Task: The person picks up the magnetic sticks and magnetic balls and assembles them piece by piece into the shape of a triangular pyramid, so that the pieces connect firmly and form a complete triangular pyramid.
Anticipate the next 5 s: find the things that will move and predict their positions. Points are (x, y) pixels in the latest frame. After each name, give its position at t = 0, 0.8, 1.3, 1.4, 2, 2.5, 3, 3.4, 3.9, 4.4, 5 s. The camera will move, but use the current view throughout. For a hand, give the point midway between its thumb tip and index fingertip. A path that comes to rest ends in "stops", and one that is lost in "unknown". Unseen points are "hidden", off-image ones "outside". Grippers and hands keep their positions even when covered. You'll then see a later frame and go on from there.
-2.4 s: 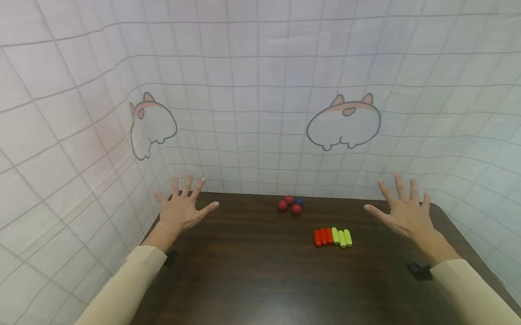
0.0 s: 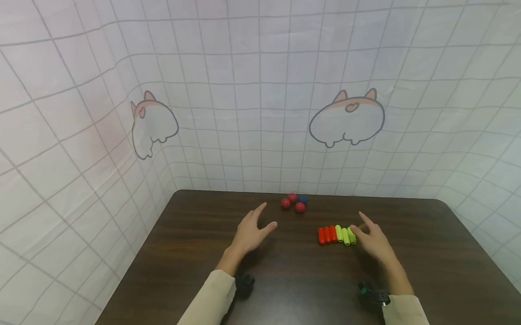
red magnetic ball: (286, 203) (286, 203) (286, 203) (286, 203) (286, 203) (284, 209) (282, 215) (279, 223) (281, 224) (286, 226) (291, 233)
yellow magnetic stick: (352, 236) (352, 234) (354, 233) (354, 233) (357, 233) (360, 232) (361, 228) (346, 226) (324, 228) (314, 231) (307, 236)
left hand: (271, 211) (278, 206) (281, 205) (282, 204) (286, 202) (285, 207) (282, 213) (279, 220) (281, 222) (288, 225) (292, 232)
right hand: (351, 217) (350, 225) (353, 226) (352, 227) (355, 229) (358, 228) (357, 225) (343, 224) (321, 226) (312, 229) (306, 233)

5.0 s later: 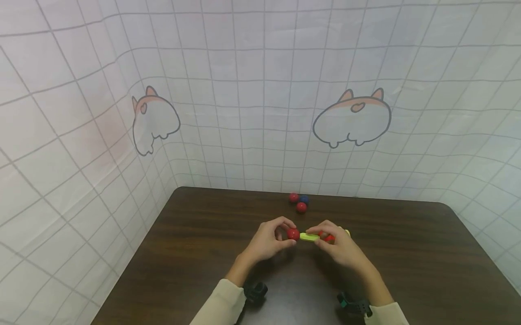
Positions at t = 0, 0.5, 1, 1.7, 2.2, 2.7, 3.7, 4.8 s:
red magnetic ball: (293, 234) (292, 237) (292, 241) (273, 242) stops
yellow magnetic stick: (309, 237) (309, 238) (307, 241) (287, 240) stops
left hand: (294, 233) (294, 235) (297, 240) (277, 241) stops
right hand: (308, 234) (308, 235) (307, 237) (315, 229) (318, 228) (318, 218) (300, 206) (297, 216)

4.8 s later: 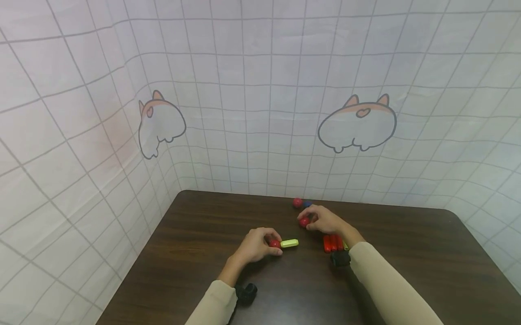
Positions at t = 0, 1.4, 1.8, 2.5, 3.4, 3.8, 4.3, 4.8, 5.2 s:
red magnetic ball: (304, 222) (307, 238) (304, 240) (303, 240) (302, 239) (300, 238) (297, 234) stops
right hand: (301, 220) (302, 236) (299, 238) (299, 237) (300, 236) (305, 230) (335, 215) (348, 225) (346, 237)

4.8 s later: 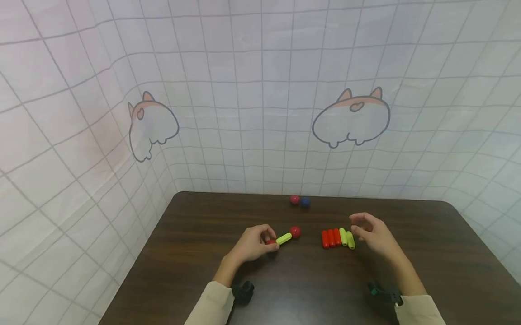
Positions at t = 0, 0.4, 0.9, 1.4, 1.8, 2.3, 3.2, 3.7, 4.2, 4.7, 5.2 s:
yellow magnetic stick: (351, 240) (350, 239) (354, 239) (354, 240) (357, 238) (355, 232) (333, 234) (316, 239) (305, 241) (296, 239) (295, 239)
right hand: (346, 220) (343, 232) (348, 234) (351, 235) (353, 235) (350, 228) (328, 229) (313, 235) (303, 238) (295, 236) (293, 235)

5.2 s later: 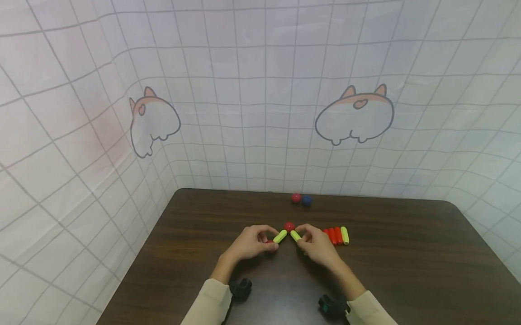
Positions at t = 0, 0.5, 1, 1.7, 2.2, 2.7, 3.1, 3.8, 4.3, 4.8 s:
red magnetic ball: (269, 243) (272, 253) (278, 271) (280, 276) (284, 276) (288, 272) (288, 271) (285, 268) stops
yellow magnetic stick: (280, 237) (280, 241) (279, 254) (278, 258) (279, 259) (280, 257) (279, 256) stops
red magnetic ball: (289, 227) (286, 230) (279, 238) (276, 243) (276, 243) (274, 243) (272, 242) (269, 240) stops
yellow magnetic stick: (296, 237) (295, 239) (292, 245) (290, 248) (290, 245) (288, 242) (286, 241) (283, 238) stops
right hand: (295, 233) (294, 237) (292, 242) (290, 243) (293, 239) (303, 231) (318, 222) (333, 209) (310, 193) (303, 194)

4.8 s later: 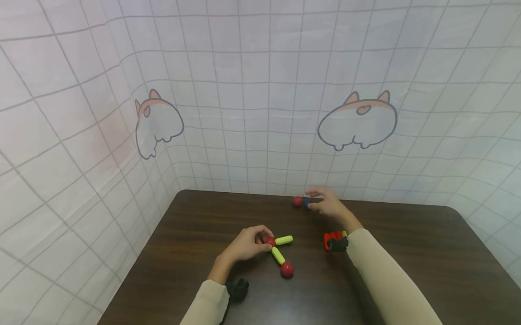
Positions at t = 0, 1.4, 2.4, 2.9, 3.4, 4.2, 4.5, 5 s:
blue magnetic ball: (308, 203) (316, 212) (305, 232) (299, 237) stops
right hand: (305, 198) (311, 211) (299, 230) (295, 233) (295, 236) (296, 239) (296, 238) (306, 228)

